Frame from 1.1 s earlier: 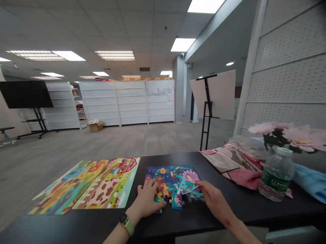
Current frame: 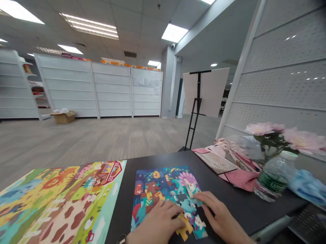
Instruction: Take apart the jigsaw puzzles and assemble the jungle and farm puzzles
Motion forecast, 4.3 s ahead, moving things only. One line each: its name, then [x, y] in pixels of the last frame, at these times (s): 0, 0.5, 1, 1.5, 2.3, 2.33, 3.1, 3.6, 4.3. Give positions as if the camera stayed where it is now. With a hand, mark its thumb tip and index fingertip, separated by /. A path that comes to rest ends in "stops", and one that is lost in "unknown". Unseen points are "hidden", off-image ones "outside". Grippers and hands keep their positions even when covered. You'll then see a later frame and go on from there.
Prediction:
dark blue jigsaw puzzle: [167, 200] [168, 193] [166, 192] [165, 191] [169, 189] [169, 189] [169, 192] [167, 192] [164, 192]
left hand: [179, 241]/[184, 228] [168, 214]/[177, 213] [151, 185]/[147, 171] [147, 188]/[148, 168] [146, 182]/[146, 174] [146, 180]/[145, 173] [139, 187]/[145, 172] [142, 178]/[141, 174] [141, 196]/[142, 180]
right hand: [203, 206]/[193, 198] [194, 227]/[186, 205] [208, 209]/[201, 200] [158, 175]/[155, 170] [155, 163]/[156, 169] [157, 162]/[157, 168] [157, 179]/[155, 176] [153, 179]/[152, 173] [159, 162]/[159, 158]

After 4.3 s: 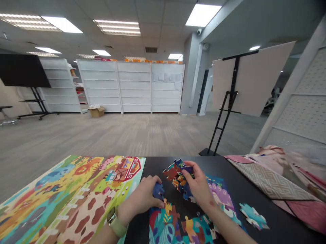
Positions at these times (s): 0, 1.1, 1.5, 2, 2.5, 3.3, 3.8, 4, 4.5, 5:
dark blue jigsaw puzzle: [191, 210] [188, 205] [188, 205] [190, 204] [188, 204] [181, 206] [186, 204] [183, 204] [189, 203] [201, 219]
left hand: [162, 207]/[162, 186] [160, 179]/[159, 171] [169, 192]/[166, 176] [165, 179]/[162, 167] [167, 199]/[166, 172] [153, 200]/[162, 181] [164, 243]/[169, 206] [157, 228]/[165, 197] [154, 193]/[159, 177] [205, 229]/[198, 192]
right hand: [184, 169]/[184, 164] [180, 171]/[179, 168] [181, 171]/[182, 171] [166, 192]/[165, 185] [170, 191]/[170, 190] [176, 190]/[171, 179] [182, 238]/[169, 207] [176, 217]/[164, 187] [182, 189]/[177, 169] [205, 197]/[202, 182]

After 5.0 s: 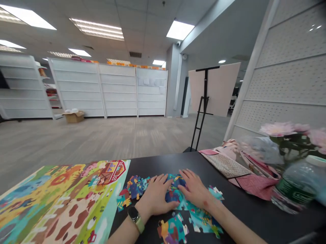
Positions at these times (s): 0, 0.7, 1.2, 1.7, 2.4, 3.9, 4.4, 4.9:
dark blue jigsaw puzzle: [177, 202] [179, 202] [175, 198] [177, 200] [178, 200] [169, 199] [170, 199] [168, 197]
left hand: [179, 208]/[175, 181] [175, 202]/[170, 173] [165, 186]/[169, 174] [175, 196]/[176, 182] [187, 227]/[185, 205] [167, 187]/[170, 182] [174, 189]/[174, 186] [165, 180]/[163, 178]
right hand: [180, 184]/[179, 173] [180, 172]/[185, 176] [185, 166]/[188, 175] [188, 163]/[188, 171] [187, 164]/[185, 172] [188, 174]/[188, 178] [179, 194]/[174, 183] [180, 187]/[178, 184]

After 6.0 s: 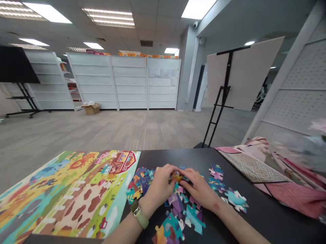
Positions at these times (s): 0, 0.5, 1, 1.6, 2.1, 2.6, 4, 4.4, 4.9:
dark blue jigsaw puzzle: [181, 199] [180, 194] [186, 194] [187, 190] [184, 191] [185, 194] [197, 186] [199, 187] [215, 188]
left hand: [174, 181]/[181, 174] [166, 192]/[168, 189] outside/[183, 236] outside/[173, 235] outside/[175, 243] [169, 211]/[178, 194] [151, 195]/[152, 173] [182, 221]/[179, 186] [208, 213]/[198, 169]
right hand: [182, 180]/[176, 174] [189, 211]/[175, 199] [189, 237]/[180, 213] [185, 211]/[176, 193] [200, 213]/[192, 207] [187, 212]/[177, 197] [201, 218]/[192, 200] [212, 200]/[213, 182] [232, 212]/[231, 188]

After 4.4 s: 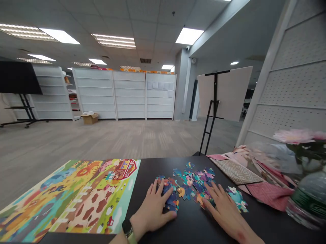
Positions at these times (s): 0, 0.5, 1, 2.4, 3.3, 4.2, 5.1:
dark blue jigsaw puzzle: [191, 188] [203, 189] [201, 190] [196, 201] [202, 204] [202, 195] [206, 196]
left hand: [177, 216]/[174, 188] [198, 209]/[190, 173] [192, 217]/[192, 190] [194, 226]/[191, 190] [185, 198]/[188, 185] [201, 212]/[192, 182] [196, 219]/[192, 187]
right hand: [202, 200]/[204, 185] [218, 208]/[218, 190] [198, 210]/[195, 189] [196, 174]/[193, 171] outside/[197, 205] [205, 225]/[197, 192] [203, 196]/[197, 183]

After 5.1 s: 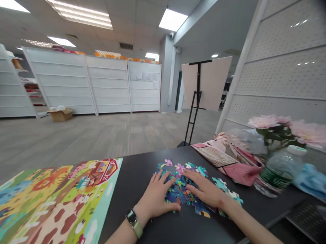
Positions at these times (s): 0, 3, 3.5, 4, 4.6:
dark blue jigsaw puzzle: [191, 186] [196, 172] stops
farm jigsaw puzzle with cow and red barn: [75, 200] [112, 220] [113, 216] [112, 213] [102, 204]
left hand: [182, 213]/[178, 180] outside/[143, 219] outside/[143, 218] outside/[142, 222] [109, 228]/[122, 223]

